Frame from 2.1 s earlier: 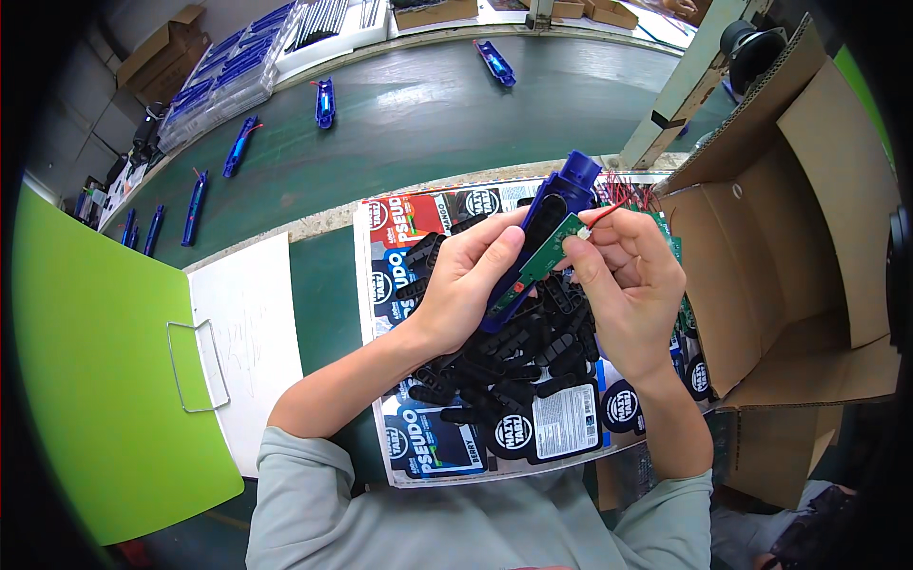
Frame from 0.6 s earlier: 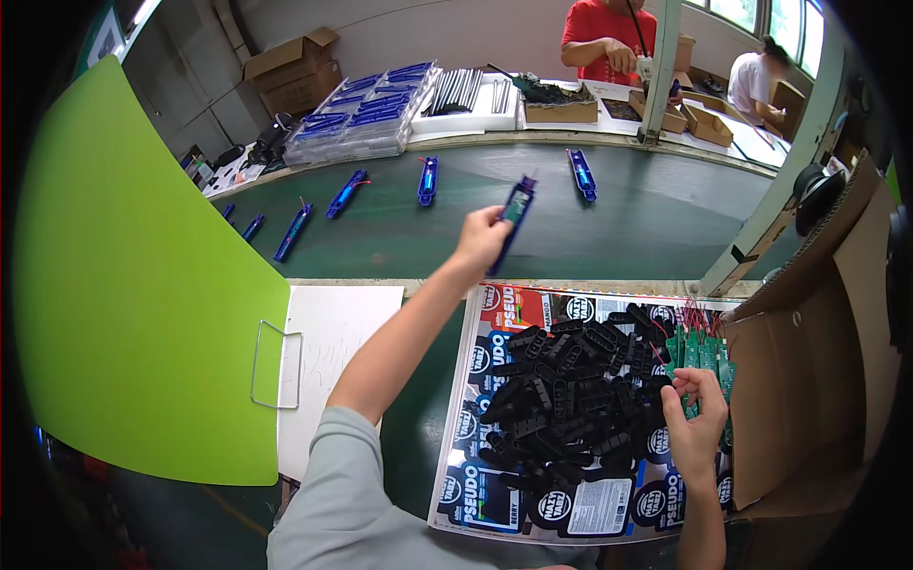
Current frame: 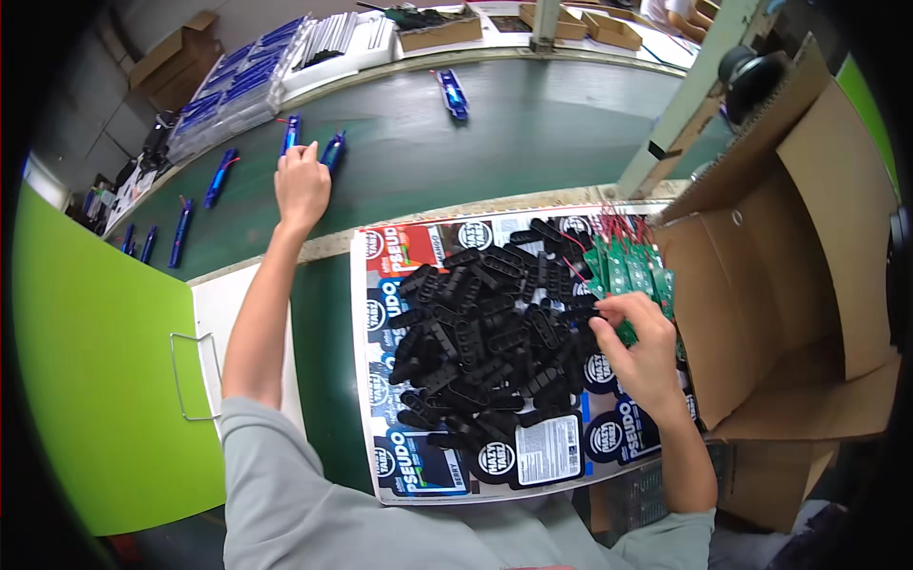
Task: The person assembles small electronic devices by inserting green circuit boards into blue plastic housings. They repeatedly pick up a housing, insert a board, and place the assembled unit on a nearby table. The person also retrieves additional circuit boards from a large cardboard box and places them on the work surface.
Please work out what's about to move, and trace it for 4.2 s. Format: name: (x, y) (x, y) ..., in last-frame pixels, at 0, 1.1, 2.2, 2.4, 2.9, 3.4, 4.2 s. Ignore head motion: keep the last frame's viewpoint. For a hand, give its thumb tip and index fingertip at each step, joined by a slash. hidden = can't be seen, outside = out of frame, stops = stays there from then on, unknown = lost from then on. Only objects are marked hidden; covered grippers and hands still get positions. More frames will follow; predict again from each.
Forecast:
blue plastic housing: hidden (643, 130) (634, 128) (608, 127) (558, 184) (573, 245) (572, 237)
black silicone button strip: hidden (565, 319) (590, 383) (589, 381) (581, 324) (565, 252) (547, 225)
left hand: (318, 162)/(315, 149) (474, 254)/(476, 245) (619, 146)/(621, 138) (583, 135)/(586, 123) (517, 223)/(532, 203) (548, 275)/(555, 258) (532, 245)/(538, 236)
right hand: (599, 323)/(606, 310) (572, 333)/(567, 314) (571, 382)/(585, 356) (572, 376)/(587, 352) (612, 343)/(613, 325) (587, 245)/(599, 237) (643, 263)/(650, 247)

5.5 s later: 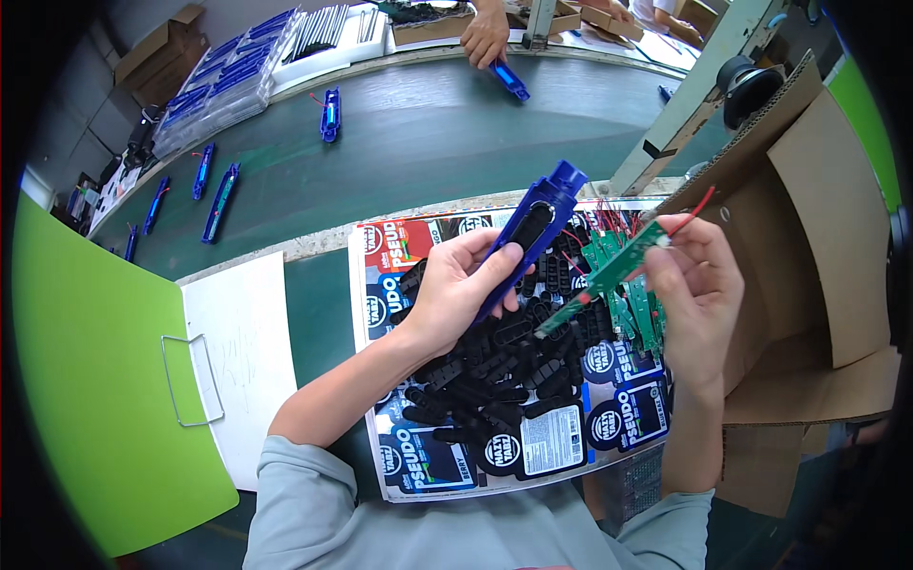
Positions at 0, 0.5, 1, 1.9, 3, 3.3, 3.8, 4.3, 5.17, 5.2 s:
blue plastic housing: (528, 237) (533, 237) (535, 241) (534, 251) (551, 252) (540, 225) (363, 140) (369, 195) stops
green circuit board with wires: (609, 274) (536, 261) (536, 261) (530, 260) (547, 250) (539, 220) (363, 136) (372, 191) stops
left hand: (515, 244)/(526, 244) (500, 236)/(534, 245) (502, 237)/(534, 245) (504, 241)/(534, 252) (521, 274)/(537, 254) (506, 249)/(519, 230) (357, 158)/(353, 151) (296, 161)/(292, 146) (263, 224)/(262, 213) (260, 225)/(259, 215)
right hand: (654, 255)/(656, 222) (575, 249)/(579, 216) (575, 242)/(581, 211) (558, 249)/(564, 220) (551, 231)/(568, 205) (557, 241)/(582, 205) (640, 353)/(647, 335) (633, 426)/(643, 419) (684, 440)/(695, 446) (685, 439)/(695, 445)

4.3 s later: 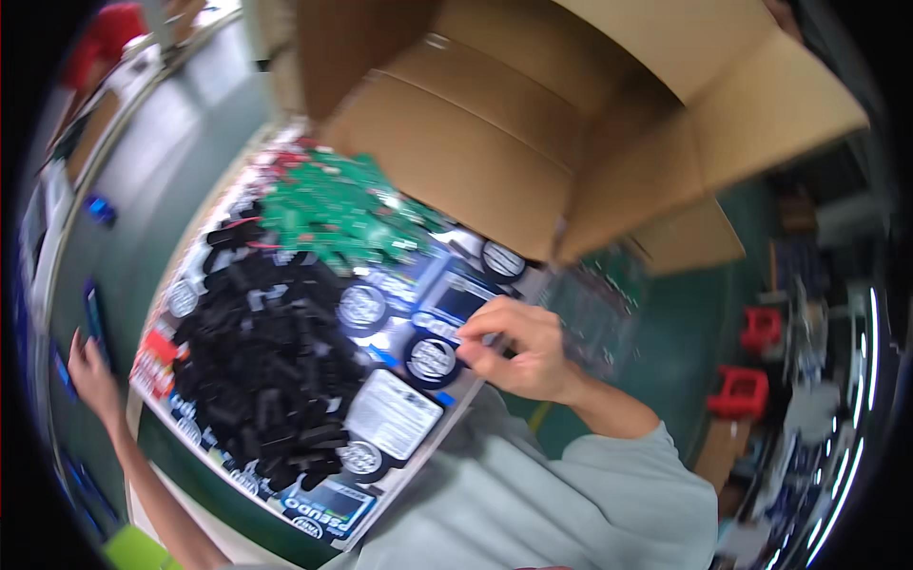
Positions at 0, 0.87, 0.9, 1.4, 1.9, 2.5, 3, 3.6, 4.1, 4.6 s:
bunch of green circuit boards: hidden (595, 258) (594, 255) (592, 256) (584, 236) (576, 230) (572, 231) (563, 224) (606, 252) (551, 394)
left hand: (86, 340)/(77, 330) (108, 411)/(103, 403) (107, 415)/(102, 407) (110, 430)/(103, 419) (121, 439)/(115, 427) (127, 460)/(120, 448) (132, 452)/(124, 443) (142, 462)/(136, 455) (134, 383)/(130, 370) (150, 300)/(152, 289)
right hand: (462, 347)/(465, 333) (588, 265)/(603, 262) (588, 264)/(603, 261) (578, 263)/(595, 263) (575, 242)/(580, 246) (565, 237)/(573, 240) (557, 235)/(572, 242) (557, 233)/(567, 237) (602, 263)/(601, 256) (581, 414)/(564, 380)

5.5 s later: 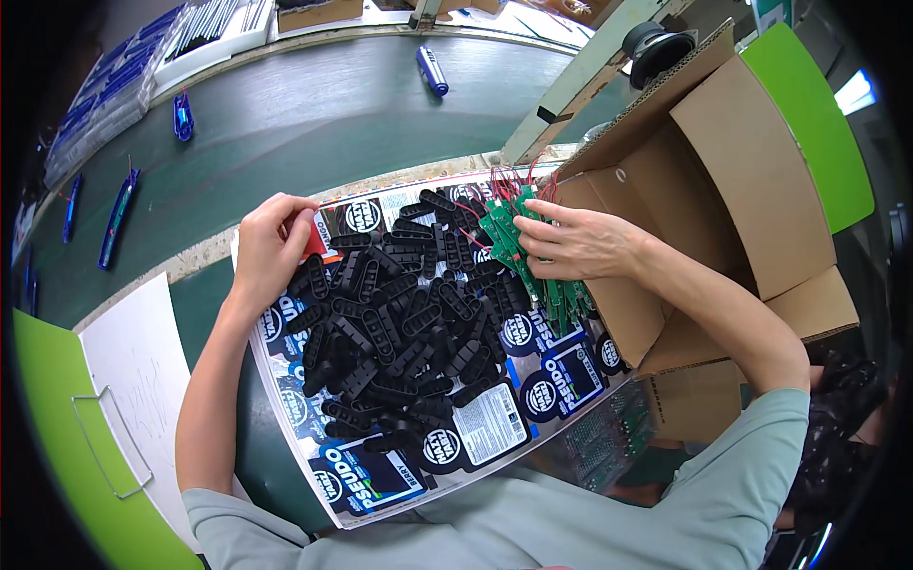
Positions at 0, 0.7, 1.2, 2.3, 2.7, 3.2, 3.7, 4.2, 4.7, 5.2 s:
bunch of green circuit boards: (633, 350) (633, 350) (633, 350) (622, 343) (622, 340) (623, 342) (654, 401) (648, 412) (648, 412) (660, 423)
left hand: (306, 213)/(313, 206) (292, 204)/(302, 200) (260, 187)/(264, 187) (246, 190)/(245, 195) (239, 192)/(240, 198) (244, 184)/(240, 187) (231, 171)/(232, 171) (214, 157)/(213, 152) (202, 162)/(202, 157) (194, 168)/(193, 166)
right hand: (550, 258)/(539, 253) (563, 349)/(562, 333) (599, 369)/(604, 367) (596, 341)/(595, 346) (592, 333)/(603, 342) (589, 332)/(604, 343) (623, 395)/(634, 403) (618, 408)/(631, 418) (619, 407)/(629, 418) (636, 424)/(642, 427)

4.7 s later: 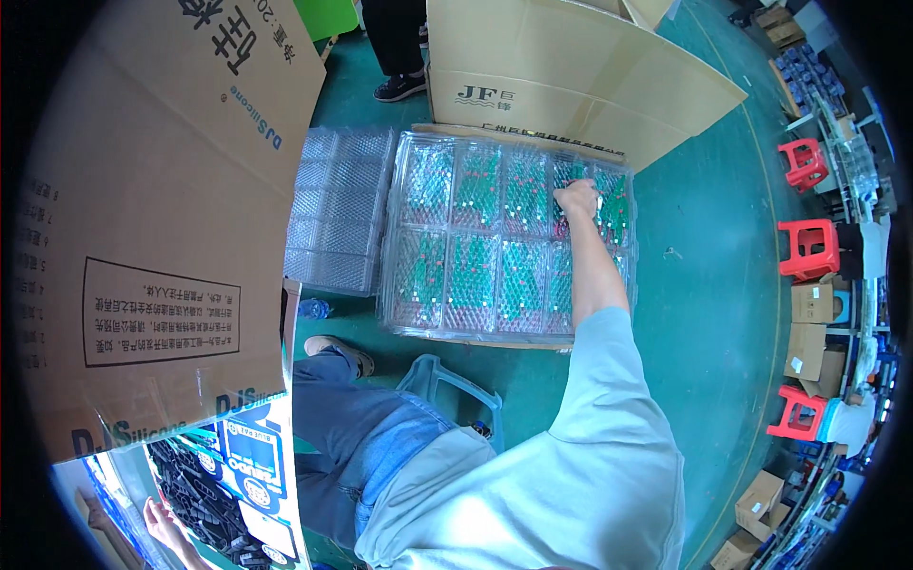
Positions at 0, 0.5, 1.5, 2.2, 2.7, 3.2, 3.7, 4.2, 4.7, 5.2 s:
bunch of green circuit boards: (576, 184) (611, 175) (611, 198) (633, 205) (432, 506) (161, 501) (138, 459) (138, 453) (140, 503) (140, 503)
blue plastic housing: (120, 438) (120, 438) (120, 438) (120, 438) (120, 438) (120, 438) (120, 438) (124, 454) (141, 496) (152, 507)
left hand: (148, 500)/(148, 495) (152, 502)/(153, 498) (153, 514)/(153, 510) (138, 498)/(136, 491) (134, 493)/(131, 482) (157, 507)/(156, 498) (131, 468)/(128, 468) (132, 457)/(129, 460) (145, 507)/(139, 488) (159, 517)/(152, 503)
right hand: (556, 194)/(586, 187) (599, 188)/(613, 178) (599, 212)/(622, 202) (622, 208)/(623, 195) (500, 519)/(465, 460) (161, 437)/(149, 439) (157, 411)/(154, 413) (175, 420)/(177, 434) (155, 445)/(151, 443) (168, 444)/(161, 450)

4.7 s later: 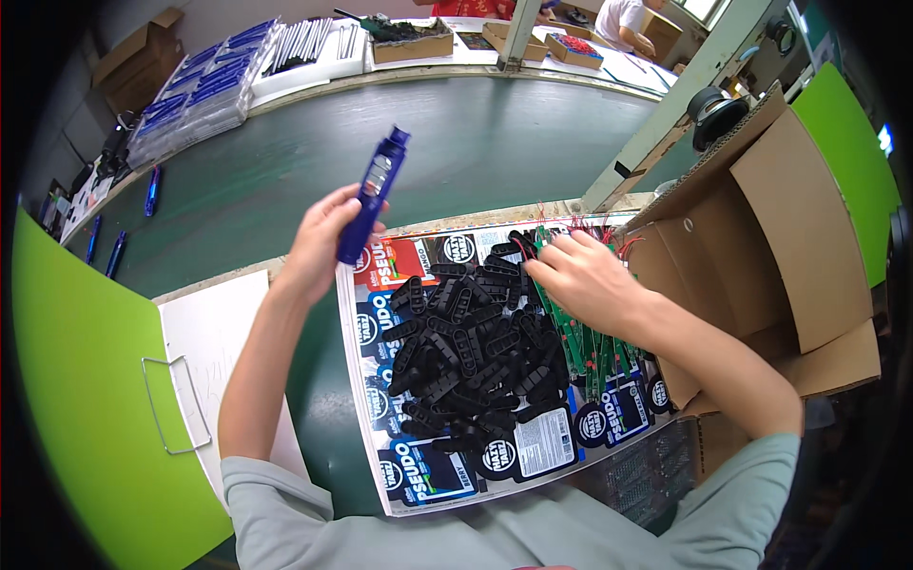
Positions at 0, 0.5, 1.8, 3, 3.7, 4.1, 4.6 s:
blue plastic housing: (372, 195) (420, 247) (487, 259) (470, 274) (492, 273) stops
black silicone button strip: hidden hidden (493, 260) (474, 266) (495, 257) (497, 259) (490, 255)
green circuit board with wires: hidden hidden hidden (626, 305) (503, 298) (497, 295) (489, 295)
left hand: (356, 201)/(372, 186) (414, 262)/(420, 244) (477, 275)/(478, 265) (473, 281)/(476, 273) (466, 270)/(492, 258) (470, 275)/(493, 258) (467, 269)/(491, 255)
right hand: (548, 283)/(547, 276) (507, 276)/(487, 260) (508, 248)/(541, 213) (635, 286)/(636, 270) (529, 282)/(538, 253) (528, 275)/(535, 248) (518, 268)/(520, 245)

